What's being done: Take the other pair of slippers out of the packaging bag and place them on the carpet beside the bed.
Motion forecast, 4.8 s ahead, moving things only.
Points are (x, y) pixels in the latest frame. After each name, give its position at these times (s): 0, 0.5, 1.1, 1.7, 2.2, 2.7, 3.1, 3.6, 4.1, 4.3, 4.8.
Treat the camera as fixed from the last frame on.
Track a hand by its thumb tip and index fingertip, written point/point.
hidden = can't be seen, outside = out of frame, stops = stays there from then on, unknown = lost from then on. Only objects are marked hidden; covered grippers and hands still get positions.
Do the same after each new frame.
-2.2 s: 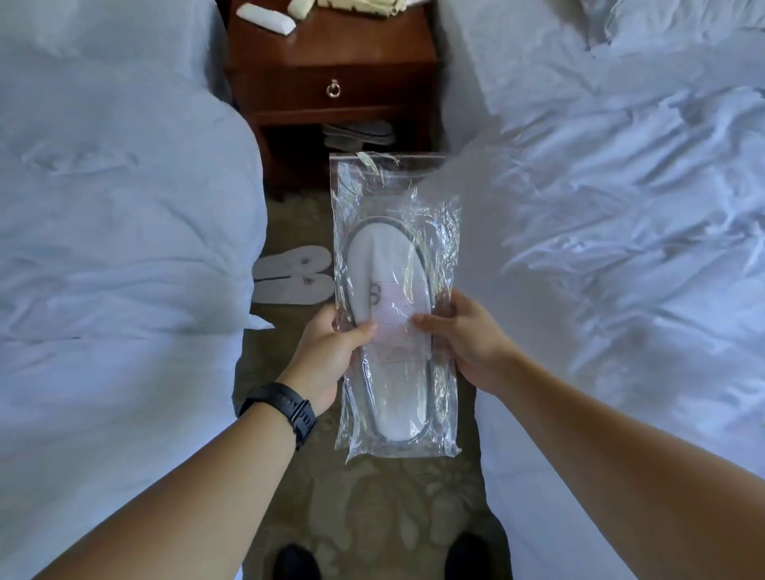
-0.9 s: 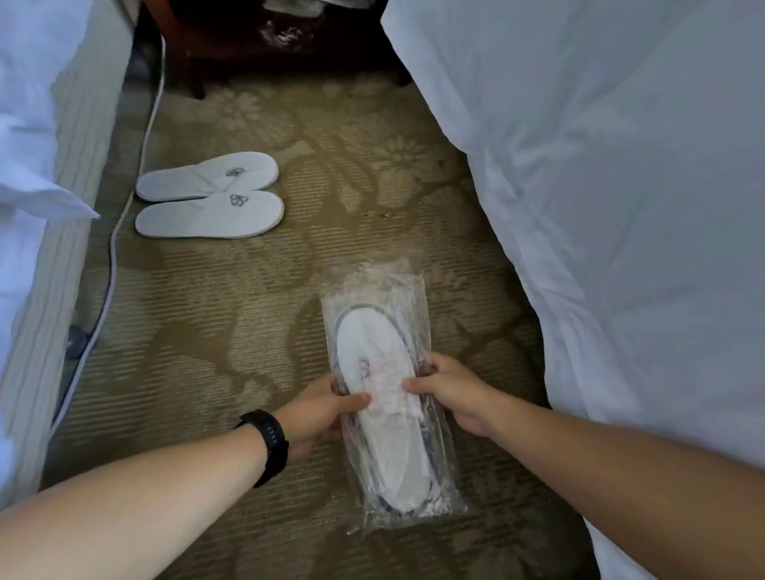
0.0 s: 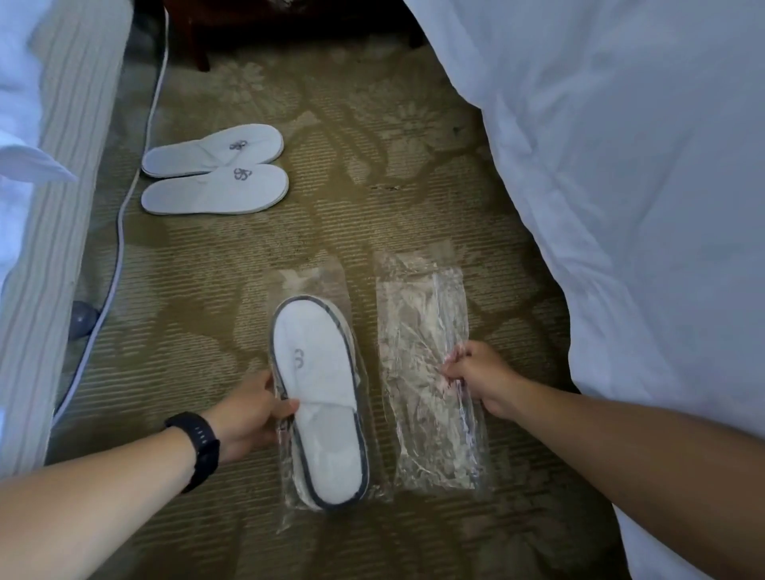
white slipper with dark trim: (319, 402) (363, 406) (388, 413) (390, 433) (392, 444) (361, 412) (358, 393) (355, 381) (347, 343) (330, 321) (312, 279)
white slipper with dark trim: (350, 479) (339, 475) (358, 488) (373, 510) (377, 523) (363, 499) (352, 482) (338, 460) (345, 400) (348, 379) (353, 334)
clear plastic bag: (322, 395) (363, 396) (388, 399) (391, 423) (392, 435) (368, 465) (381, 468) (387, 470) (404, 472) (397, 471) (391, 462)
clear plastic bag: (428, 371) (425, 415) (338, 448) (339, 466) (337, 469) (332, 476) (329, 481) (337, 489) (361, 471) (364, 461) (369, 440)
left hand: (303, 406)/(311, 375) (337, 409)/(345, 376) (362, 413)/(364, 380) (333, 280)/(359, 278) (363, 335)/(362, 320) (348, 282)/(358, 280) (332, 270)/(342, 268) (316, 263)/(332, 265) (278, 245)/(298, 242) (247, 237)/(267, 237) (205, 238)/(226, 229)
right hand: (444, 375)/(448, 366) (420, 402)/(406, 397) (389, 330)/(399, 319) (370, 366)/(383, 332) (369, 377)/(378, 341) (363, 364)/(372, 333) (359, 395)/(368, 358) (362, 388)/(371, 355) (372, 362)/(380, 336) (381, 356)/(387, 337) (399, 354)/(402, 342)

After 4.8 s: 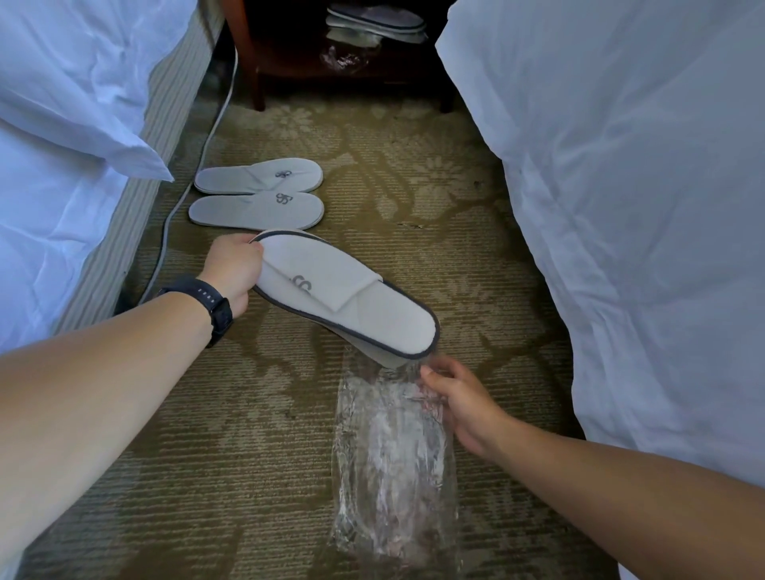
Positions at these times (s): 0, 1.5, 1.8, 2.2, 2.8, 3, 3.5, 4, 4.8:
white slipper with dark trim: (342, 295) (390, 253) (388, 264) (405, 281) (421, 292) (426, 302) (422, 283) (422, 296) (417, 308)
white slipper with dark trim: (373, 350) (425, 284) (423, 299) (440, 320) (451, 321) (402, 337) (411, 348) (416, 371) (418, 377)
clear plastic bag: (402, 476) (391, 439) (386, 480) (372, 489) stops
clear plastic bag: (382, 452) (382, 430) (379, 483) (369, 492) stops
left hand: (255, 246)/(273, 241) (298, 258)/(302, 243) (298, 266)/(304, 252) (320, 277)/(325, 262) (332, 290)/(336, 300) (333, 293)/(330, 298) (333, 278)/(337, 286) (339, 285)/(344, 289) (342, 302)/(352, 302)
right hand: (416, 372)/(419, 363) (379, 343)/(383, 302) (384, 400)/(374, 386) (452, 344)/(477, 310) (494, 329)/(484, 317) (487, 334)/(481, 325) (481, 339)/(479, 329) (488, 362)/(483, 352) (497, 369)/(485, 343)

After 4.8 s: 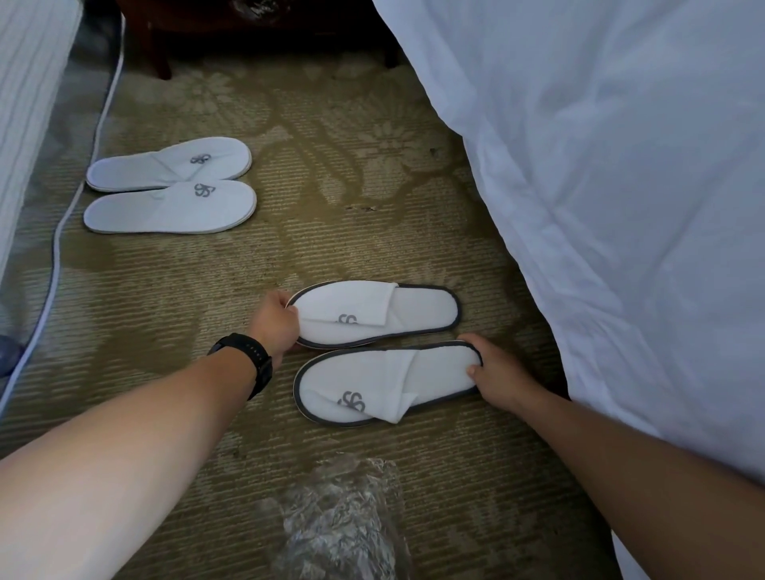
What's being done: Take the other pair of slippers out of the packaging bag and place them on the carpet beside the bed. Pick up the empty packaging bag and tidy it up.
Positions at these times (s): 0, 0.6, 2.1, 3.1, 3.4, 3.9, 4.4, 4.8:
white slipper with dark trim: (374, 312) (378, 311) (394, 308) (407, 308) (400, 308) stops
white slipper with dark trim: (386, 381) (383, 383) (405, 373) (416, 372) stops
clear plastic bag: (339, 521) (339, 521) (339, 521) (339, 521) (339, 521) (339, 521) (354, 565) (387, 513)
clear plastic bag: (337, 524) (337, 524) (337, 524) (337, 524) (337, 524) (337, 524) (343, 567) (356, 513)
left hand: (289, 309)/(300, 308) (312, 323)/(308, 289) (330, 327)/(323, 295) (340, 330)/(333, 295) (321, 346)/(308, 336) (320, 468)/(313, 456) (309, 476)/(309, 479) (307, 375)/(298, 392)
right hand: (470, 365)/(456, 336) (420, 366)/(421, 334) (378, 424)/(346, 378) (380, 415)/(359, 372) (383, 404)/(386, 386) (371, 450)/(386, 431) (367, 441)/(378, 408) (348, 405)/(367, 361)

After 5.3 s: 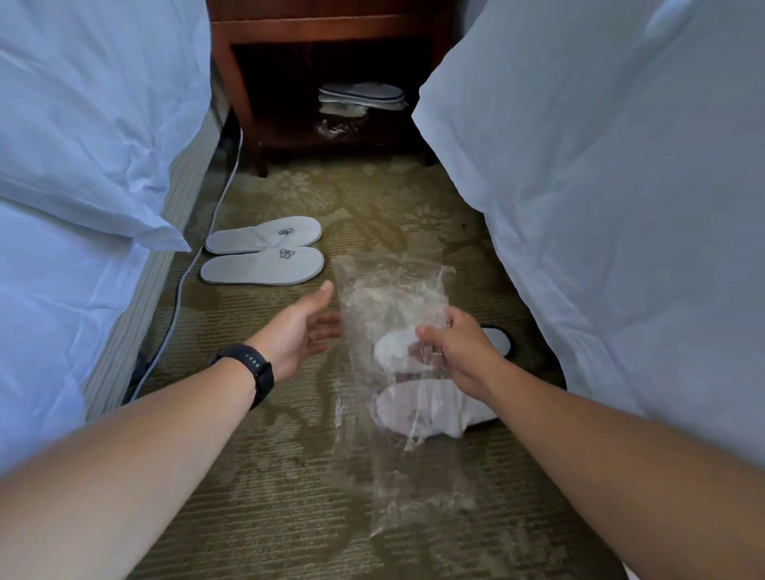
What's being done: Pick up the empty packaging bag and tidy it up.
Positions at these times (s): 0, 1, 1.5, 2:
clear plastic bag: (406, 395) (358, 134) outside hidden
clear plastic bag: (388, 380) (348, 125) outside hidden
left hand: (332, 285)/(347, 299) (277, 62)/(296, 45) unknown
right hand: (417, 331)/(417, 321) (404, 79)/(418, 53) unknown

